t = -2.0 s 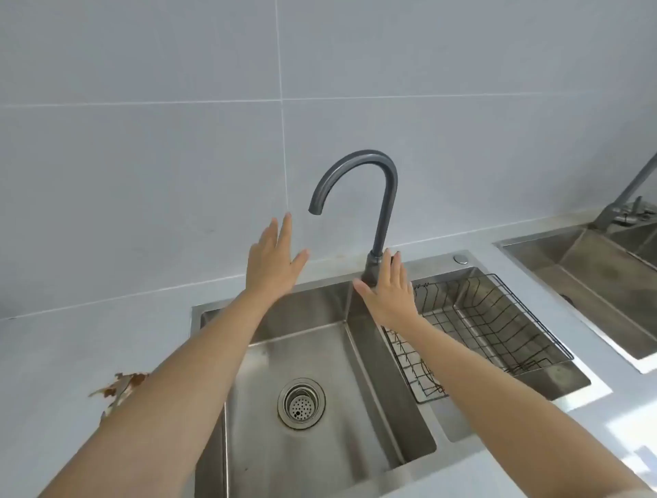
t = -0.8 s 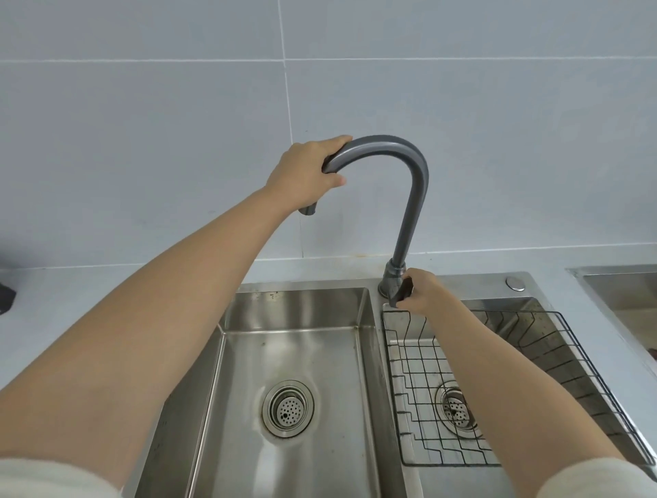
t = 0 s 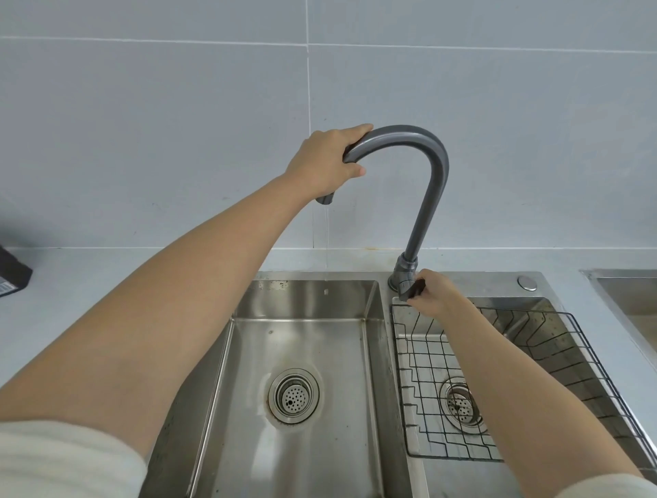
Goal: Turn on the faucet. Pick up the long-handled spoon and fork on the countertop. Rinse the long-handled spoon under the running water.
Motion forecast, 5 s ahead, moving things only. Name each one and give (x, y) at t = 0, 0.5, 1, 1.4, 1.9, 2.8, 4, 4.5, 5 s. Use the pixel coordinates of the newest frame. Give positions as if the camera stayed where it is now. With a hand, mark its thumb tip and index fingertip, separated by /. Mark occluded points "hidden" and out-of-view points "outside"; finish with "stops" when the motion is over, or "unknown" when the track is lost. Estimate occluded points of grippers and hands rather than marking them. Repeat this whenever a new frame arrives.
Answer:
long twisted metal spoon with fork end: hidden hidden (84, 414) (84, 414) (95, 413) (141, 353) (266, 251) (269, 252) (271, 256)
left hand: (364, 168)/(369, 123) (363, 173)/(348, 114) (223, 308)/(203, 265) (70, 390)/(56, 359) (88, 421)/(81, 417) (135, 351)/(136, 354) (244, 251)/(250, 259) (247, 253)/(254, 260) (257, 255)/(250, 264)
right hand: (415, 283)/(419, 278) (410, 266)/(418, 275) (285, 290)/(311, 248) (146, 343)/(154, 296) (169, 392)/(144, 393) (206, 368)/(178, 361) (323, 250)/(325, 247) (328, 244)/(320, 243) (334, 244)/(318, 250)

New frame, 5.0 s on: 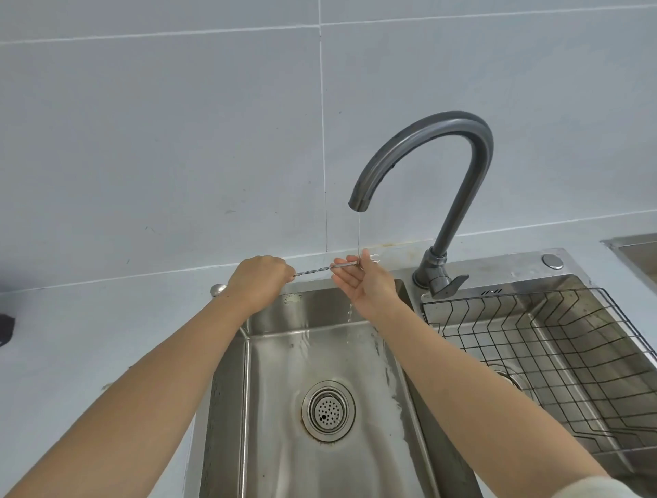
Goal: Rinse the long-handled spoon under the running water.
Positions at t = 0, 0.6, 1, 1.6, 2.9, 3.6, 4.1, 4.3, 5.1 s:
long twisted metal spoon with fork end: (298, 274) (314, 265) (321, 262) (308, 269) (290, 270) (322, 262) (331, 249) (347, 258) (355, 223)
left hand: (278, 273)/(274, 286) (293, 264)/(298, 276) (310, 257)/(309, 267) (299, 263)/(295, 268) (277, 262)/(270, 271) (310, 253)/(305, 261) (298, 248)/(311, 258) (317, 254)/(335, 250) (361, 256)/(362, 251)
right hand: (361, 251)/(347, 260) (360, 249)/(348, 258) (351, 245)/(341, 257) (348, 253)/(344, 256) (380, 239)/(356, 250) (359, 244)/(351, 250) (389, 252)/(398, 253) (387, 274)/(382, 276) (358, 262)/(357, 261)

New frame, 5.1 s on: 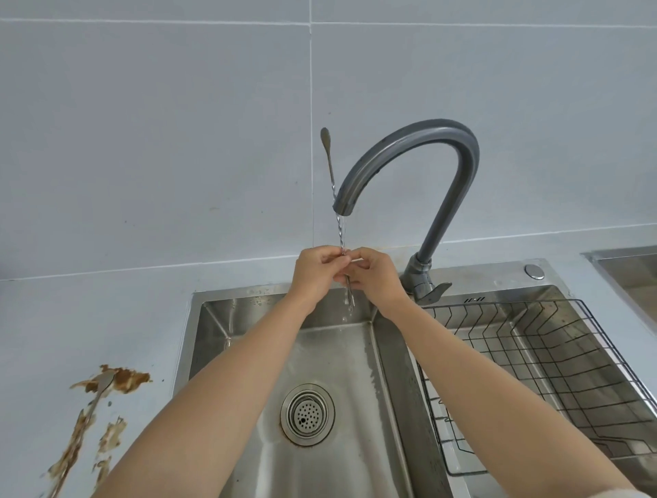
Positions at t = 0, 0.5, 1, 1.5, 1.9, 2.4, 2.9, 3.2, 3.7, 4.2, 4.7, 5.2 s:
long twisted metal spoon with fork end: (340, 226) (339, 231) (349, 242) (325, 286) (323, 302) (325, 294) (326, 290) (325, 290) (329, 286) (316, 306) (310, 320) (308, 324)
left hand: (345, 260)/(347, 254) (343, 261)/(348, 259) (345, 269)/(352, 271) (321, 309)/(322, 304) (315, 330)/(318, 329) (314, 317)/(322, 320) (311, 314)/(325, 318) (311, 311)/(323, 314) (317, 310)/(324, 311) (309, 337)/(307, 341) (299, 352)/(300, 359) (294, 355)/(296, 364)
right hand: (342, 266)/(340, 265) (337, 275)/(342, 279) (337, 257)/(340, 260) (326, 254)/(327, 253) (334, 248)/(331, 253) (339, 245)/(334, 247) (333, 245)/(335, 247) (332, 254)/(330, 248) (338, 246)/(335, 245) (335, 244)/(336, 248) (334, 243)/(330, 255) (331, 252)/(334, 257)

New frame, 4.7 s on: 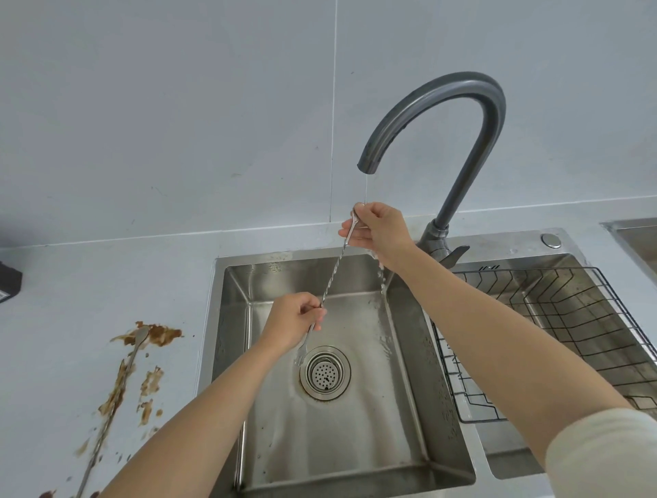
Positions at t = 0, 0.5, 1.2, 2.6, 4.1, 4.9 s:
long twisted metal spoon with fork end: (332, 279) (330, 283) (328, 280) (316, 276) (342, 238) (381, 176)
left hand: (321, 310)/(323, 315) (316, 313)/(319, 320) (318, 303)/(318, 311) (306, 301)/(305, 303) (328, 260)/(329, 264) (365, 199)/(373, 204)
right hand: (356, 206)/(352, 216) (352, 215)/(356, 219) (338, 233)/(342, 226) (358, 202)/(357, 204) (355, 202)/(352, 207) (372, 175)/(374, 167)

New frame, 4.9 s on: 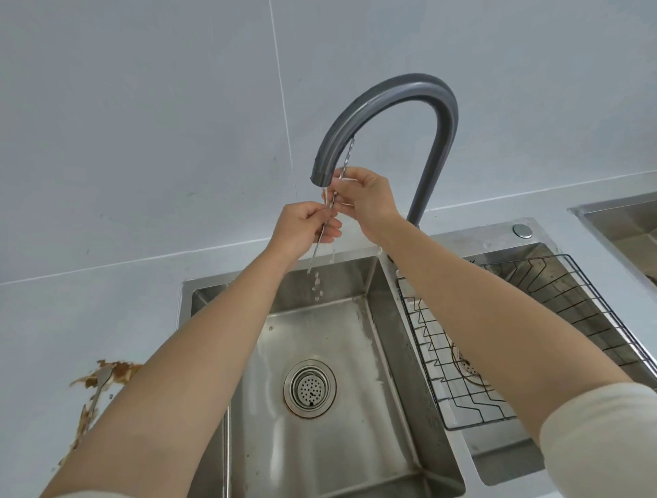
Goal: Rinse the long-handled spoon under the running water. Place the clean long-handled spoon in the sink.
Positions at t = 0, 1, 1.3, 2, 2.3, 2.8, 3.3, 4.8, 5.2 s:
long twisted metal spoon with fork end: (338, 187) (325, 201) (324, 241) (354, 342) (371, 380) (382, 399) (380, 394) stops
long twisted metal spoon with fork end: (90, 411) (90, 411) (90, 411) (90, 411) (90, 411) (90, 411) (90, 411) outside (48, 442)
left hand: (327, 210)/(337, 214) (322, 269)/(323, 264) (322, 315)/(332, 328) (364, 416)/(362, 419) (379, 435)/(377, 437) (387, 438)/(384, 433) (334, 401)/(329, 395) (25, 484)/(36, 478) (154, 395)/(164, 403)
right hand: (331, 184)/(331, 177) (328, 178)/(323, 173) (318, 226)/(321, 232) (352, 326)/(350, 330) (371, 359)/(367, 363) (384, 365)/(378, 358) (344, 356)/(348, 343) (104, 383)/(85, 394) (238, 341)/(210, 333)

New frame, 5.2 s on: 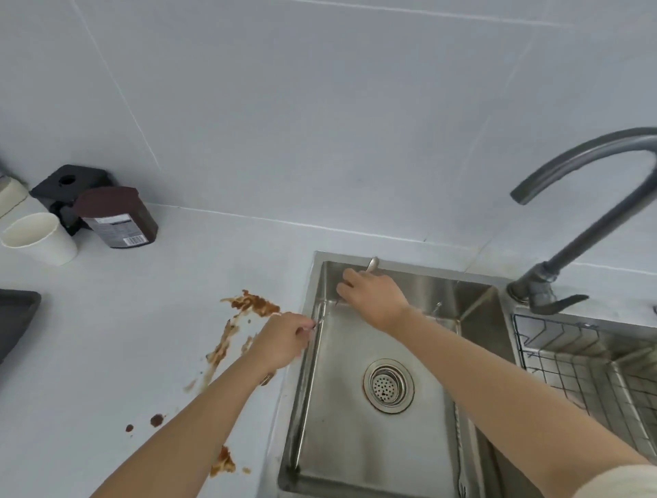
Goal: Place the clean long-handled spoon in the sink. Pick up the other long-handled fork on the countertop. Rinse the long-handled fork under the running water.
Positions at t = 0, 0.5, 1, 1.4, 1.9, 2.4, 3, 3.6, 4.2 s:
long twisted metal spoon with fork end: (316, 321) (400, 295) (409, 252) (407, 250) (409, 252) (405, 250) (414, 250) (438, 242) (440, 243)
left hand: (305, 330)/(315, 339) (373, 297)/(371, 305) (376, 248)/(385, 257) (375, 244)/(379, 250) (384, 243)/(386, 245) (382, 239)/(385, 239) (392, 240)/(390, 241) (412, 235)/(419, 237) (398, 237)/(413, 239)
right hand: (377, 313)/(356, 298) (476, 275)/(477, 275) (482, 245)/(480, 243) (480, 238)/(471, 243) (490, 243)/(476, 249) (482, 246)/(463, 253) (486, 238)/(463, 242) (475, 238)/(479, 239) (471, 240)/(487, 238)

